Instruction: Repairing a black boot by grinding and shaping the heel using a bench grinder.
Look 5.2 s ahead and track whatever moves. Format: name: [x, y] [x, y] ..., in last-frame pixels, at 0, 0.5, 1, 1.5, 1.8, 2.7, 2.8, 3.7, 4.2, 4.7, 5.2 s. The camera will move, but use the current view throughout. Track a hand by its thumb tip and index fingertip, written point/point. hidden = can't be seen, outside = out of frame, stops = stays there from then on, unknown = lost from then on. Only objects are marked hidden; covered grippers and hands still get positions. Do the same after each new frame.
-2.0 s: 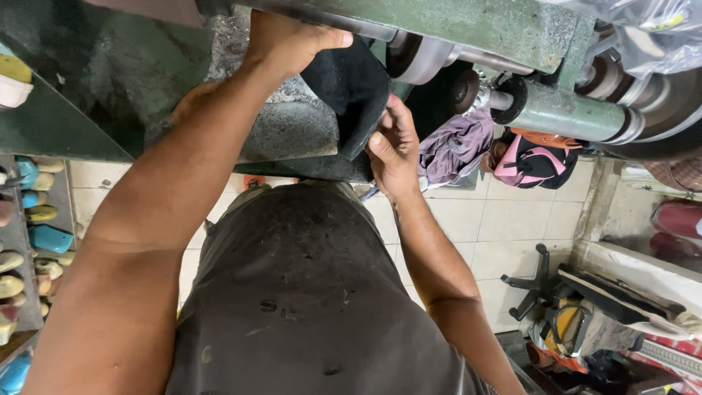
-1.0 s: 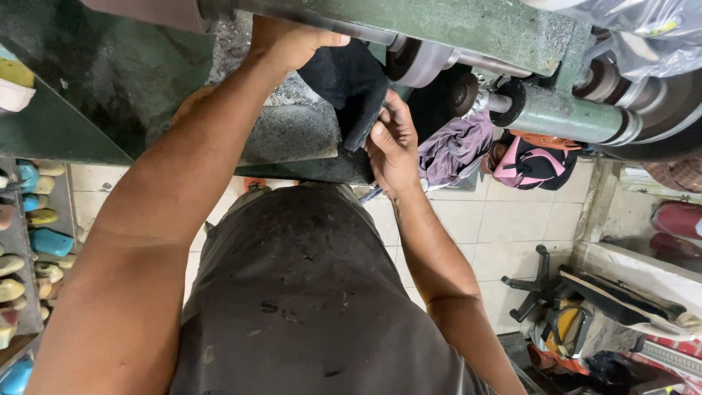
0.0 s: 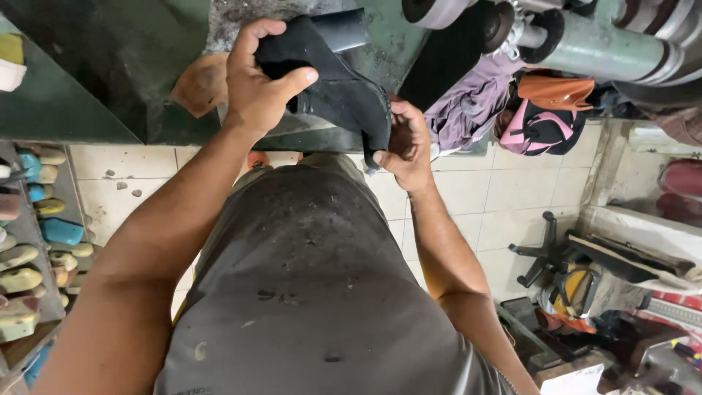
black suede heeled ankle boot: [332, 84] [318, 124] [330, 94] [358, 37] [368, 33] [370, 27] [369, 26] [371, 29] [371, 28] [368, 24] [368, 23]
left hand: [310, 70]/[283, 30] [295, 115]/[269, 74] [308, 63]/[292, 28] [349, 21]/outside [359, 12]/outside [362, 8]/outside [362, 6]/outside [365, 6]/outside [363, 6]/outside [359, 2]/outside [359, 2]/outside
right hand: [376, 157]/[393, 107] [368, 181]/[385, 143] [378, 160]/[379, 113] [386, 105]/[397, 56] [394, 98]/[406, 44] [400, 88]/[408, 40] [400, 86]/[408, 40] [400, 91]/[408, 44] [400, 89]/[408, 43] [397, 79]/[402, 41] [397, 82]/[403, 41]

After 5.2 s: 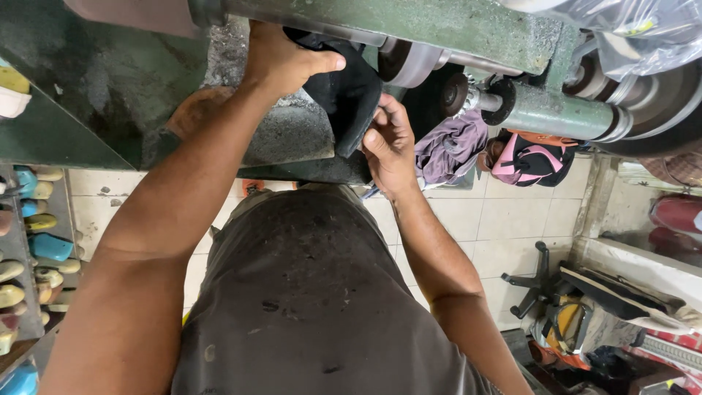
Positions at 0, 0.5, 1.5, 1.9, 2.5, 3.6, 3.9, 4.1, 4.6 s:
left hand: [339, 60]/[298, 18] [342, 68]/[314, 26] [346, 66]/[324, 32] [343, 63]/[316, 25] [347, 63]/[328, 33] [343, 68]/[312, 21] [344, 68]/[317, 23] [346, 65]/[327, 36] [345, 67]/[320, 26]
right hand: [369, 136]/[377, 98] [368, 150]/[382, 105] [367, 149]/[382, 106] [365, 142]/[380, 102] [362, 141]/[378, 103] [366, 149]/[383, 105] [368, 144]/[382, 104] [367, 140]/[381, 100] [365, 146]/[380, 104]

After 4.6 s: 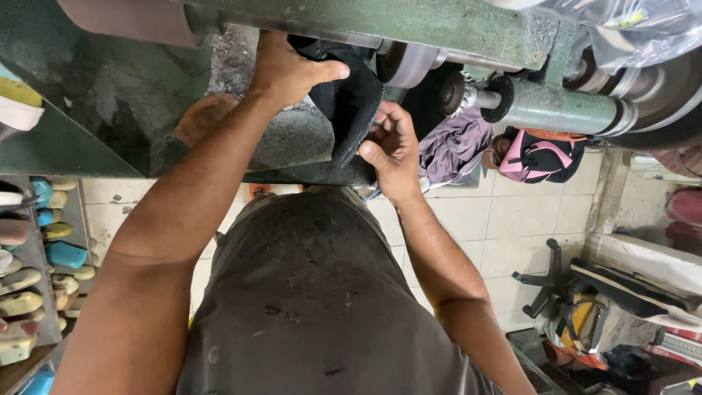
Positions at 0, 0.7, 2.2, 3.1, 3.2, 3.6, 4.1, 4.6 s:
black suede heeled ankle boot: [347, 89] [325, 92] [333, 93] [332, 92] [334, 93] [331, 90] [325, 85] [331, 89]
left hand: [344, 69]/[317, 30] [304, 75]/[273, 47] [307, 74]/[279, 45] [307, 75]/[277, 44] [308, 76]/[277, 44] [308, 71]/[274, 38] [303, 65]/[274, 38] [309, 68]/[278, 34]
right hand: [365, 147]/[379, 105] [363, 151]/[380, 103] [383, 146]/[397, 95] [382, 146]/[396, 96] [384, 148]/[397, 97] [380, 145]/[394, 95] [375, 140]/[387, 90] [380, 147]/[394, 96]

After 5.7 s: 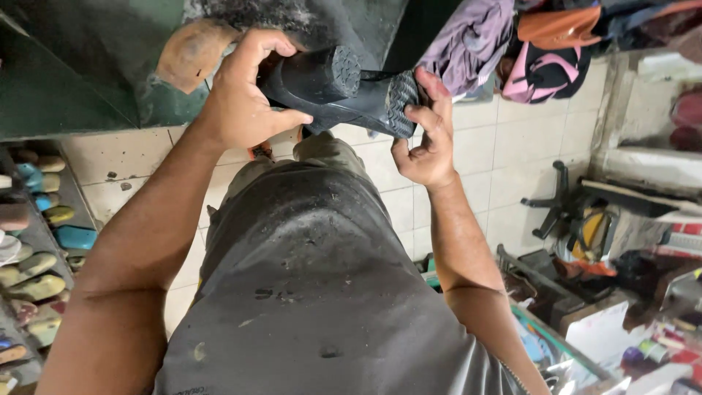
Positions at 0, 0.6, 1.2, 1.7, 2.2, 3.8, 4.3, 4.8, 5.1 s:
black suede heeled ankle boot: [340, 101] [405, 141] [544, 108] [623, 47] [639, 37] [663, 223] [589, 283] [578, 322] [568, 328]
left hand: [306, 117]/[287, 52] [381, 150]/[364, 84] [545, 109]/[518, 57] [620, 49]/[596, 11] [629, 48]/[609, 2] unknown
right hand: [407, 132]/[409, 110] [464, 155]/[478, 131] [589, 112]/[600, 101] [665, 55]/[687, 45] [686, 34]/outside [678, 256]/[697, 246] [606, 318]/[619, 313] [588, 358]/[595, 357] [571, 363]/[573, 364]

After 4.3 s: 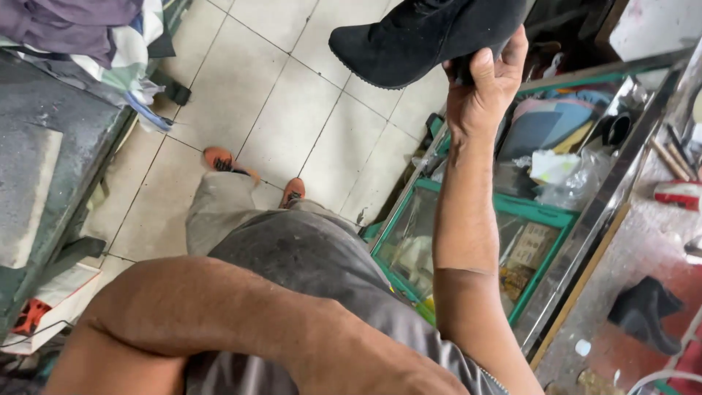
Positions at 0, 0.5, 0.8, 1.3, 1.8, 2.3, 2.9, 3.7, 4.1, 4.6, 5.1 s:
black suede heeled ankle boot: [430, 33] [454, 95] [452, 115] [446, 159] [419, 183] [389, 159] [374, 142] [181, 141] outside outside outside
left hand: outside/[534, 334] [437, 379]/[439, 303] [380, 370]/[376, 297] outside [364, 223]/[345, 136] [329, 208]/[313, 151] [307, 193]/[284, 133] [240, 205]/[216, 142] [47, 195]/[7, 184] outside outside
right hand: [481, 52]/[508, 19] [493, 127]/[520, 107] [486, 150]/[500, 144] [488, 199]/[509, 180] [448, 236]/[480, 208] [428, 184]/[456, 163] [412, 181]/[461, 146] [230, 105]/[236, 46] [101, 197]/[63, 170] outside outside

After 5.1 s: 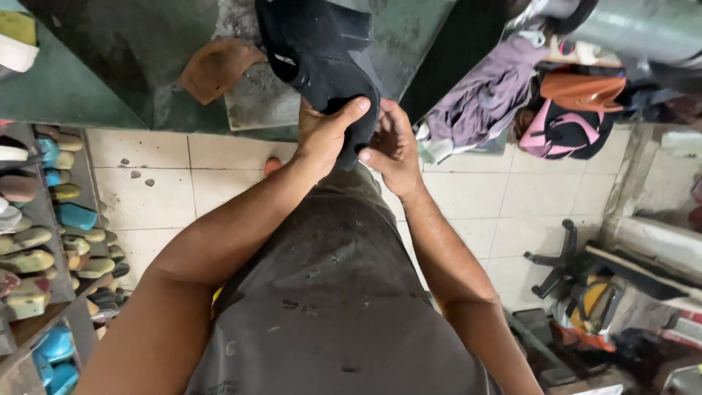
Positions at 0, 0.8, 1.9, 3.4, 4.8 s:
black suede heeled ankle boot: [326, 64] outside outside outside outside
left hand: [374, 97]/[346, 82] [402, 13]/[381, 9] [402, 0]/outside [400, 7]/outside outside
right hand: [359, 153]/[382, 98] [412, 70]/[423, 15] [410, 62]/[424, 11] [409, 67]/[419, 14] [403, 43]/[410, 9]

